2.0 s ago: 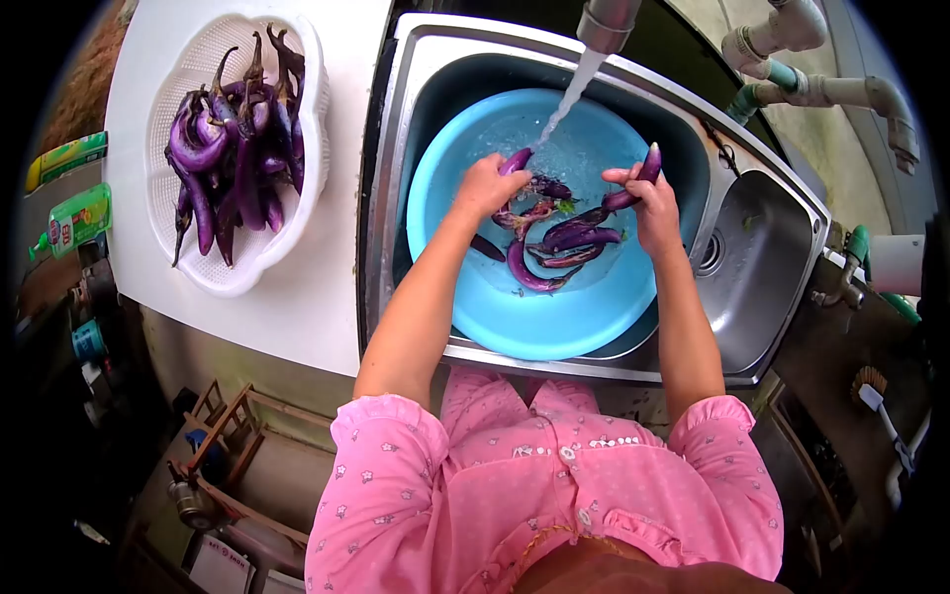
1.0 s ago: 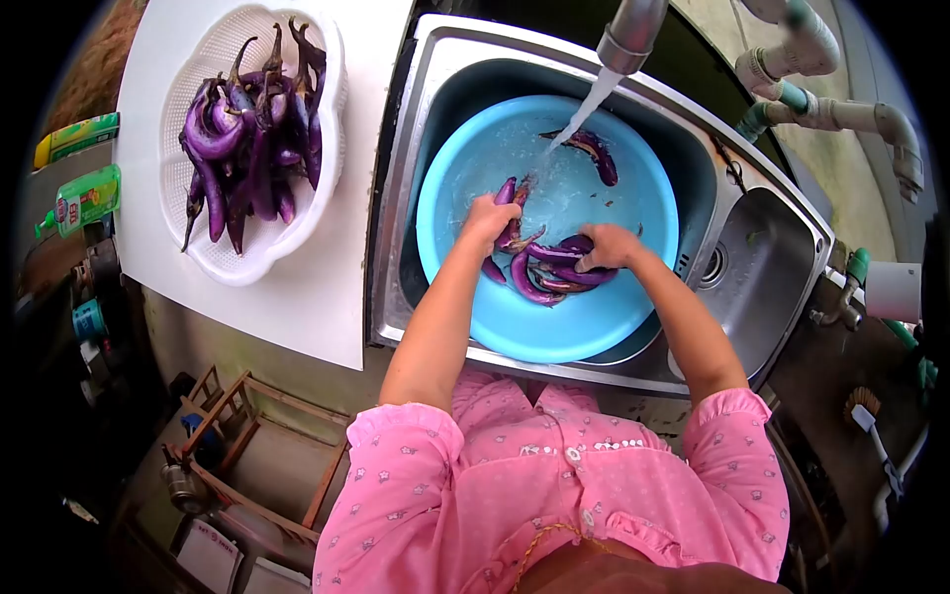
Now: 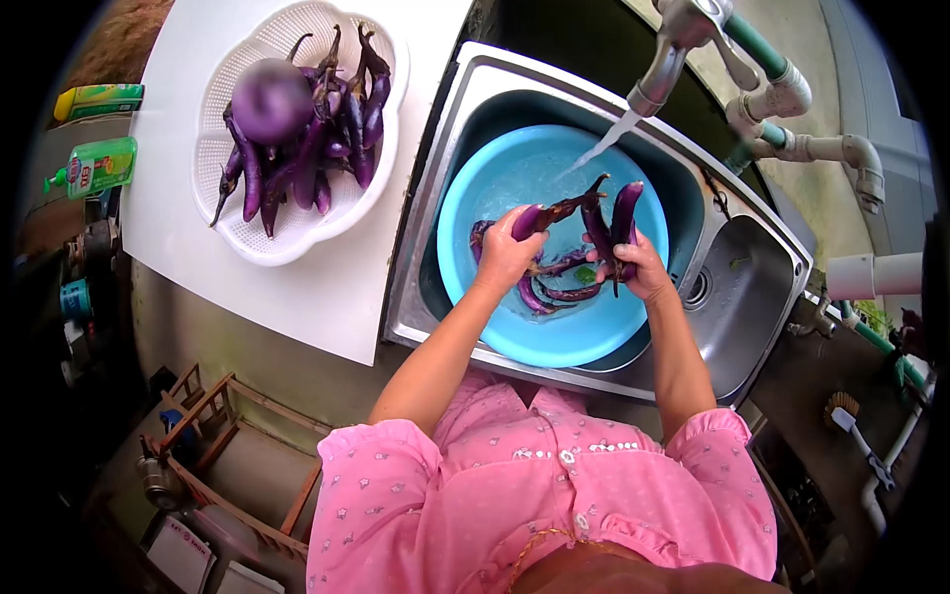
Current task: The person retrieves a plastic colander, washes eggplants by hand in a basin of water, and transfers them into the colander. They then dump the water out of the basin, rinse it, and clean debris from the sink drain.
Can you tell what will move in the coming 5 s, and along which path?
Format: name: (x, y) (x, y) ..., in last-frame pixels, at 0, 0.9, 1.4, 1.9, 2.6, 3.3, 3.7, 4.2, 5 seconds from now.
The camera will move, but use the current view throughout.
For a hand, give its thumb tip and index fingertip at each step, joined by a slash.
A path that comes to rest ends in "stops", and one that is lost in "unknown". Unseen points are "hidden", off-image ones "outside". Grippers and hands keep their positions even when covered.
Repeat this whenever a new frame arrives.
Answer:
scarred brownish eggplant: (561, 209) (346, 272) (424, 218) (669, 364) hidden hidden hidden hidden hidden
bunch of purple eggplants: (525, 224) (368, 249) (313, 179) (312, 150) (303, 186) (339, 90) stops
bunch of long purple eggplants: (612, 226) (283, 137) hidden hidden hidden hidden hidden hidden hidden
small dark eggplant: hidden hidden (486, 236) (486, 236) (486, 236) (486, 236) (486, 236) (560, 214) (593, 253)
long-stemmed purple eggplant: hidden (583, 248) (583, 248) (583, 248) (583, 248) (567, 254) (590, 219) (602, 220) (627, 279)
left hand: (546, 235)/(538, 212) (330, 288)/(354, 229) (265, 188)/(314, 146) (250, 148)/(291, 134) (283, 140)/(307, 135) (472, 221)/(474, 194) (538, 210)/(535, 196) (564, 196)/(562, 190) (578, 259)/(585, 230)
right hand: (617, 248)/(600, 217) (289, 135)/(321, 91) (430, 146)/(428, 122) (717, 363)/(725, 331) (680, 432)/(683, 433) (584, 255)/(580, 234) (580, 235)/(583, 234) (588, 224)/(595, 225) (617, 271)/(617, 260)

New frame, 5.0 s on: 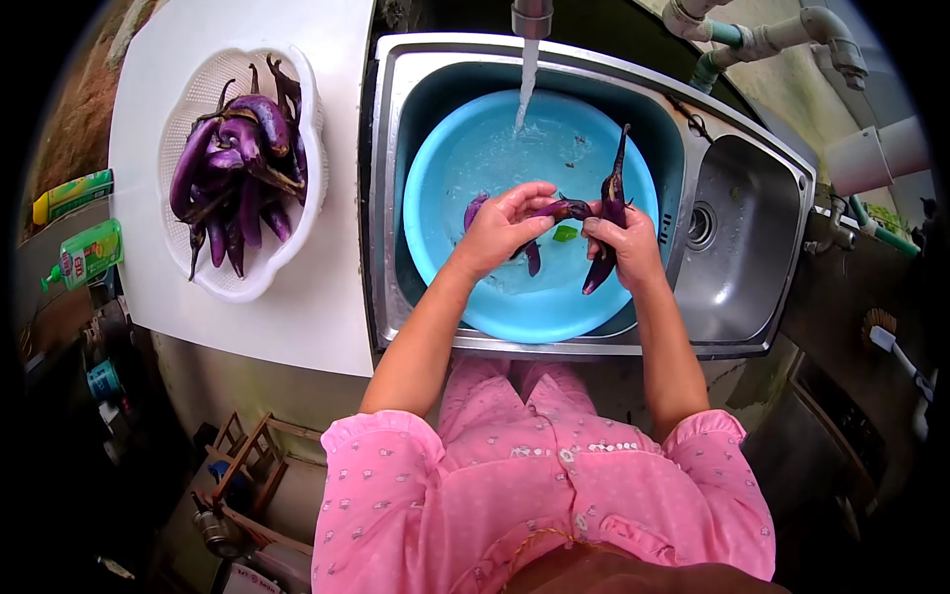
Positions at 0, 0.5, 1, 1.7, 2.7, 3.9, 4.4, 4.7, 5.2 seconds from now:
small dark eggplant: (561, 211) (705, 395) hidden hidden hidden hidden hidden hidden hidden
long-stemmed purple eggplant: (609, 230) (714, 431) (717, 411) (537, 252) (595, 221) (486, 256) (269, 221) stops
curved purple eggplant: (475, 211) (475, 211) (475, 211) (475, 211) (540, 216) (405, 256) hidden hidden hidden
short slim purple eggplant: (533, 258) (533, 258) (546, 248) (497, 213) (549, 229) (415, 241) hidden hidden hidden
left hand: (545, 221)/(548, 189) (522, 232)/(518, 210) (562, 258)/(545, 244) (496, 200)/(514, 188) (556, 256)/(561, 229) (415, 279)/(418, 242) (226, 223)/(215, 198) (195, 279)/(189, 265) (527, 301)/(517, 295)
right hand: (591, 224)/(591, 212) (720, 415)/(725, 408) (732, 394)/(731, 388) (522, 243)/(529, 239) (587, 204)/(590, 201) (460, 321)/(453, 211) outside (425, 79)/outside (557, 267)/(556, 260)

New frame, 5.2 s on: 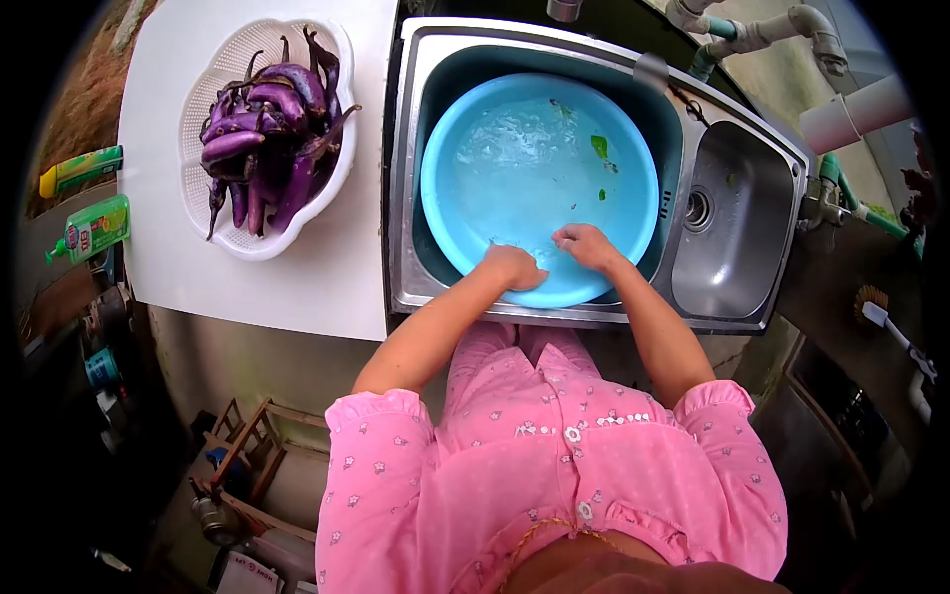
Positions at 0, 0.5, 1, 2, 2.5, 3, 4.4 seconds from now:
blue plastic basin: (539, 190) (539, 190) (549, 189) (532, 189) (535, 187) (538, 190) (617, 194)
green leaf scrap: (561, 108) (561, 108) (622, 162) (718, 276) hidden hidden hidden
left hand: (536, 269)/(526, 265) (570, 154)/(566, 137) (459, 232)/(440, 204) (470, 235)/(454, 211) (457, 244)/(425, 220) (454, 242)/(440, 224) (507, 292)/(524, 290)
right hand: (564, 238)/(562, 233) (678, 224)/(669, 213) (644, 134)/(646, 116) (743, 297)/(743, 289) (680, 360)/(687, 347) (625, 145)/(631, 116) (645, 12)/(643, 30)

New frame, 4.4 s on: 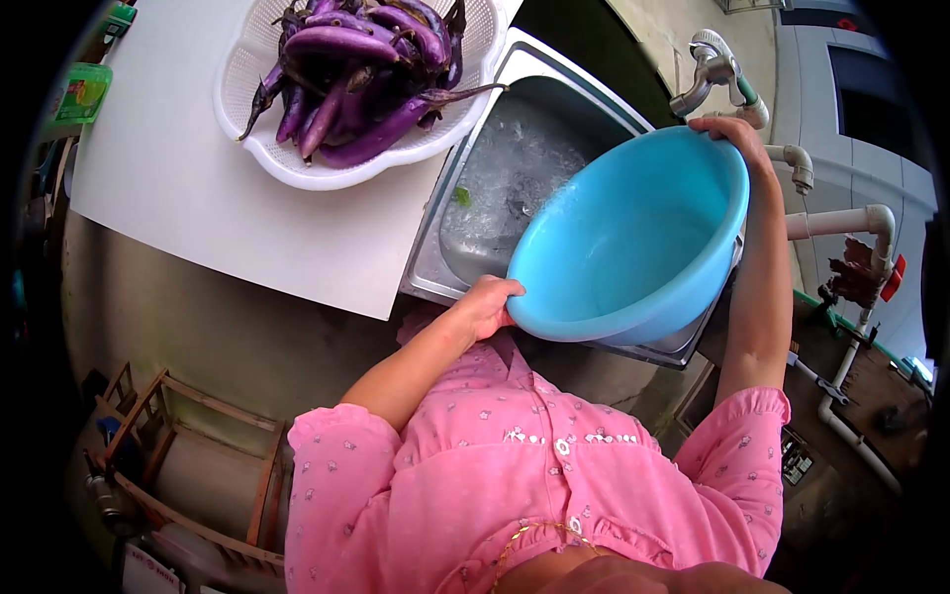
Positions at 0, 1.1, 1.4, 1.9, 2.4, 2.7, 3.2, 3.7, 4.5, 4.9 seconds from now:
blue plastic basin: (629, 235) (591, 231) (575, 218) (593, 169) (628, 269) (566, 177) (659, 133) (249, 163) (162, 410) (240, 448)
metal faucet handle: (704, 56) (724, 73) (727, 82) (727, 82) (727, 82) (727, 82) (727, 82) (727, 82) (726, 89) (694, 104)
left hand: (527, 293)/(535, 294) (512, 254)/(500, 208) (518, 251)/(503, 198) (505, 171)/(481, 121) (554, 233)/(540, 209) (691, 291)/(720, 219) (736, 341)/(779, 339) unknown
right hand: (709, 126)/(698, 133) (742, 106)/(741, 70) (746, 152)/(752, 114) (675, 261)/(678, 247) (723, 316)/(717, 308) (594, 232)/(583, 225) (558, 156)/(545, 151) (644, 193)/(633, 182) (729, 122)/(738, 88) (691, 114)/(696, 79)

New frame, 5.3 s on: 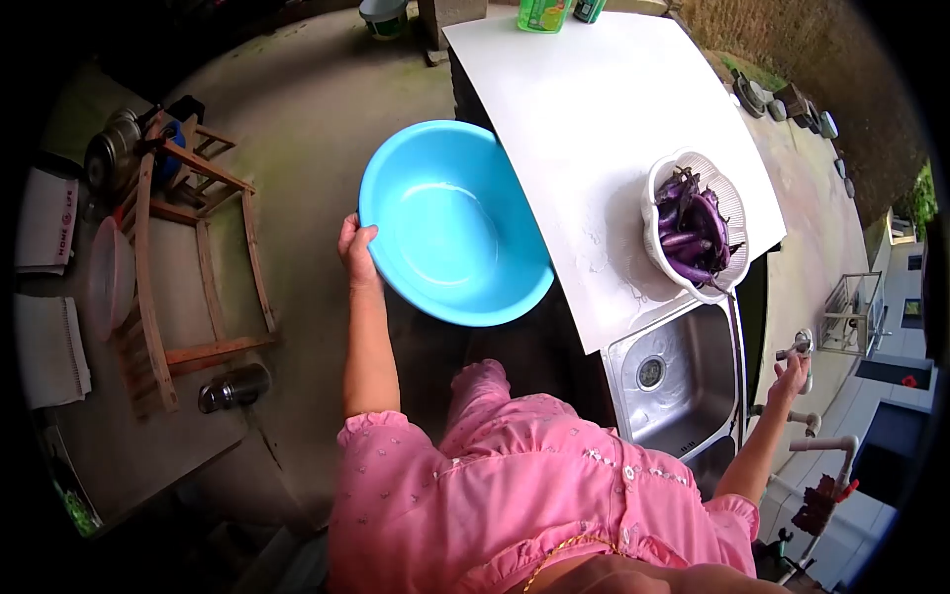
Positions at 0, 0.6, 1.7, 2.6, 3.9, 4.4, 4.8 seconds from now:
blue plastic basin: (453, 224) (469, 197) hidden hidden hidden hidden hidden
green leaf piece: hidden hidden (656, 371) hidden hidden hidden (674, 401)
left hand: (367, 230)/(365, 219) (389, 198)/(398, 185) (585, 221)/(590, 207) (609, 239)/(614, 224) (602, 234)/(606, 219) (600, 230)/(601, 219) (606, 231)/(608, 214)
right hand: (790, 355)/(801, 349) (680, 428)/(682, 421) (647, 389)/(647, 386) (648, 372)/(647, 370) (654, 378)/(654, 376) (650, 378)/(652, 378) (671, 407)/(672, 409)

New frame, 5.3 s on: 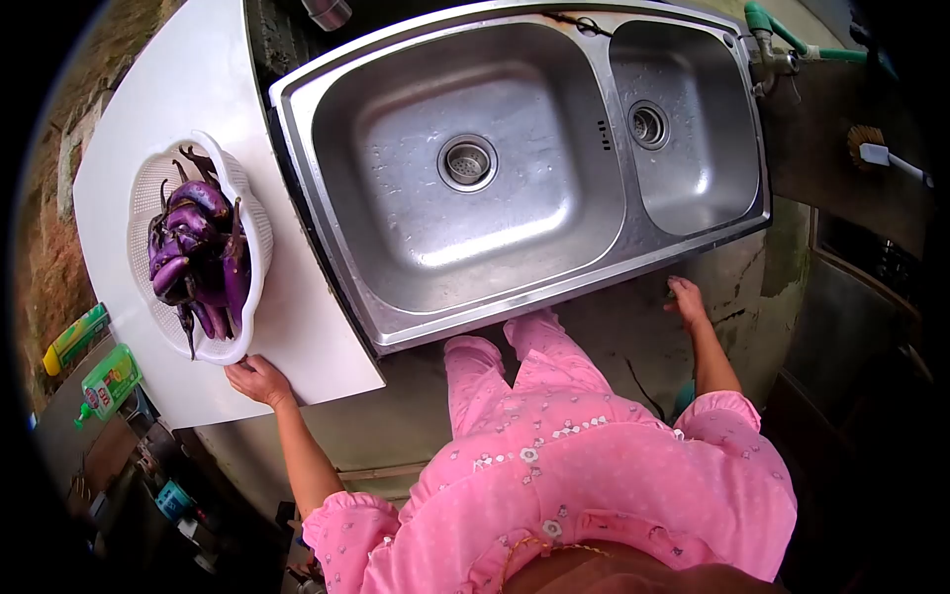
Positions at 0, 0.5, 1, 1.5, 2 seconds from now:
white plastic colander: (200, 247) (200, 247) (187, 262) (229, 325) (291, 319)
left hand: (247, 358)/(238, 356) (245, 358)/(240, 357) (232, 327)/(240, 308) (272, 412)/(268, 384) (317, 424)/(309, 390)
right hand: (671, 280)/(666, 277) (692, 271)/(692, 257) (693, 297)/(693, 276) (472, 324)/(464, 266) (276, 241)/(235, 229)

